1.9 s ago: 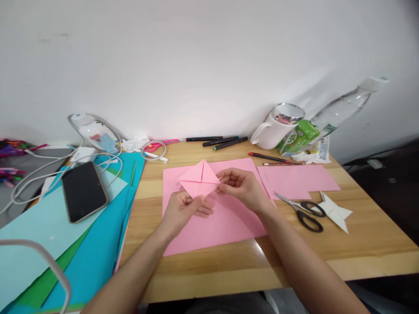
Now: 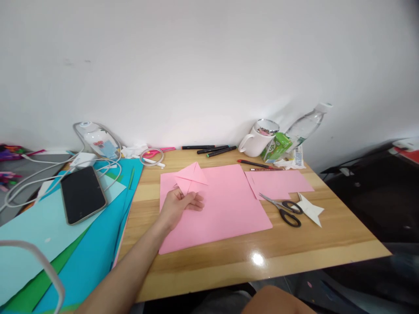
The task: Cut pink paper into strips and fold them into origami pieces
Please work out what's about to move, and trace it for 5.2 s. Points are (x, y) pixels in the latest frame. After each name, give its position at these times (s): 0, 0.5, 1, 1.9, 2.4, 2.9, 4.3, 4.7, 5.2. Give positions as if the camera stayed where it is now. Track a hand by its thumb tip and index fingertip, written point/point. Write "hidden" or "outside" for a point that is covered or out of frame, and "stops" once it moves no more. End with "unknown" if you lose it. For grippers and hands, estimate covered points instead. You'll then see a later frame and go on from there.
pink folded origami paper: (191, 178) (191, 179) (188, 178) (196, 185) (200, 188) (198, 200) (201, 209) stops
left hand: (198, 193)/(200, 198) (199, 192)/(200, 197) (198, 193)/(200, 199) (196, 190)/(196, 191) (199, 193)/(200, 199) (195, 190)/(185, 205) (194, 202)/(198, 208) stops

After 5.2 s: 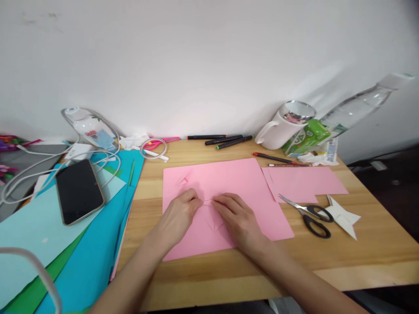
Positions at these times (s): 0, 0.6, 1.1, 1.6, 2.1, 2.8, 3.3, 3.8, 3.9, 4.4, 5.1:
left hand: (200, 204)/(205, 212) (193, 209)/(198, 213) (196, 210)/(205, 208) (197, 211)/(202, 208) (198, 208)/(204, 209) (196, 208)/(200, 209) (194, 211)/(200, 211) (197, 215)/(207, 209) (197, 216)/(205, 209) (193, 218)/(207, 206) (200, 217)/(206, 205)

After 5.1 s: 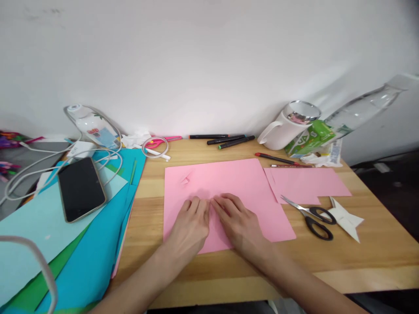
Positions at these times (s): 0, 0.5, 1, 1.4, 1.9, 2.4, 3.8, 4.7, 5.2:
pink folded origami paper: (211, 209) (218, 213) (216, 213) (218, 211) (219, 210) (220, 211) (222, 212) (224, 210) (216, 215)
left hand: (201, 217)/(207, 204) (201, 216)/(204, 208) (201, 218)/(206, 206) (205, 227)/(214, 208) (206, 229)/(215, 209) (208, 230)/(216, 210) (210, 224)/(218, 207) (208, 223)/(217, 206) (203, 219)/(219, 205)
right hand: (222, 215)/(212, 202) (241, 209)/(232, 195) (227, 211)/(221, 201) (231, 215)/(220, 207) (230, 209)/(223, 207) (228, 206)/(223, 208) (237, 214)/(223, 201) (233, 195)/(226, 195) (223, 217)/(217, 213)

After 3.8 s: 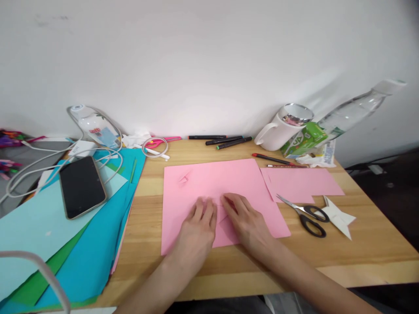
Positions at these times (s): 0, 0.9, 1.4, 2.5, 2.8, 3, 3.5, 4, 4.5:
pink folded origami paper: (219, 210) (221, 208) (213, 213) (208, 215) (208, 212) stops
left hand: (207, 222)/(215, 205) (205, 221)/(214, 205) (201, 217)/(216, 204) (200, 223)/(210, 207) (199, 215)/(207, 206) (202, 233)/(213, 215) (209, 242)/(213, 223) (216, 246)/(218, 224) (211, 246)/(218, 224)
right hand: (233, 212)/(220, 200) (230, 193)/(223, 194) (220, 214)/(214, 211) (216, 217)/(208, 216) (216, 209)/(211, 208) (216, 209)/(208, 202) stops

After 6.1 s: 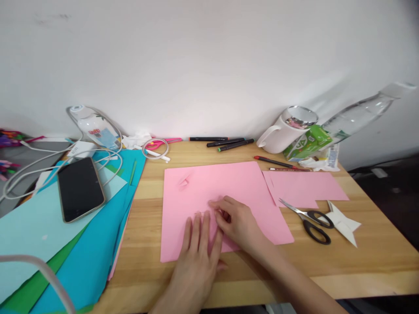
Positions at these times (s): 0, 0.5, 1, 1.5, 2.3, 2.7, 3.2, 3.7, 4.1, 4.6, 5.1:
pink folded origami paper: (212, 215) (212, 214) (212, 215) (213, 212) (216, 213) (216, 213) (215, 211) (220, 217) (217, 215) (215, 208) (211, 194)
left hand: (228, 265)/(221, 227) (222, 248)/(213, 214) (221, 249)/(211, 216) (222, 245)/(210, 216) (222, 256)/(213, 215) (222, 256)/(212, 215) (230, 251)/(212, 215) (226, 258)/(213, 215) (228, 252)/(215, 220) (206, 213)/(207, 201) (210, 204)/(204, 209)
right hand: (218, 212)/(208, 206) (219, 212)/(209, 207) (221, 210)/(213, 204) (221, 230)/(212, 224) (225, 215)/(224, 219) (227, 212)/(224, 219) (222, 233)/(216, 225) (237, 232)/(228, 227) (228, 233)/(218, 227) (224, 217)/(224, 205) (226, 201)/(231, 192)

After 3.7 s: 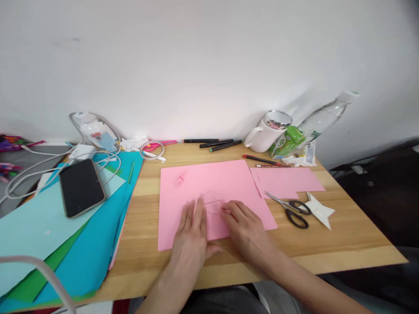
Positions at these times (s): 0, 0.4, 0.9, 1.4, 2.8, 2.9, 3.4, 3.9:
pink folded origami paper: (213, 209) (209, 207) (207, 201) (203, 187) (201, 184) (201, 184) (201, 188) (201, 191)
left hand: (219, 247)/(207, 208) (220, 240)/(208, 212) (199, 206)/(201, 196) (202, 195)/(196, 200) (201, 187)/(199, 181) (200, 187)/(199, 181) (200, 186)/(202, 187) (203, 189)/(200, 186)
right hand: (227, 221)/(219, 217) (219, 222)/(210, 217) (215, 208)/(215, 198) (216, 192)/(221, 185) (207, 187)/(206, 182) (207, 187)/(206, 183) (207, 187)/(207, 185) (203, 188)/(201, 186)

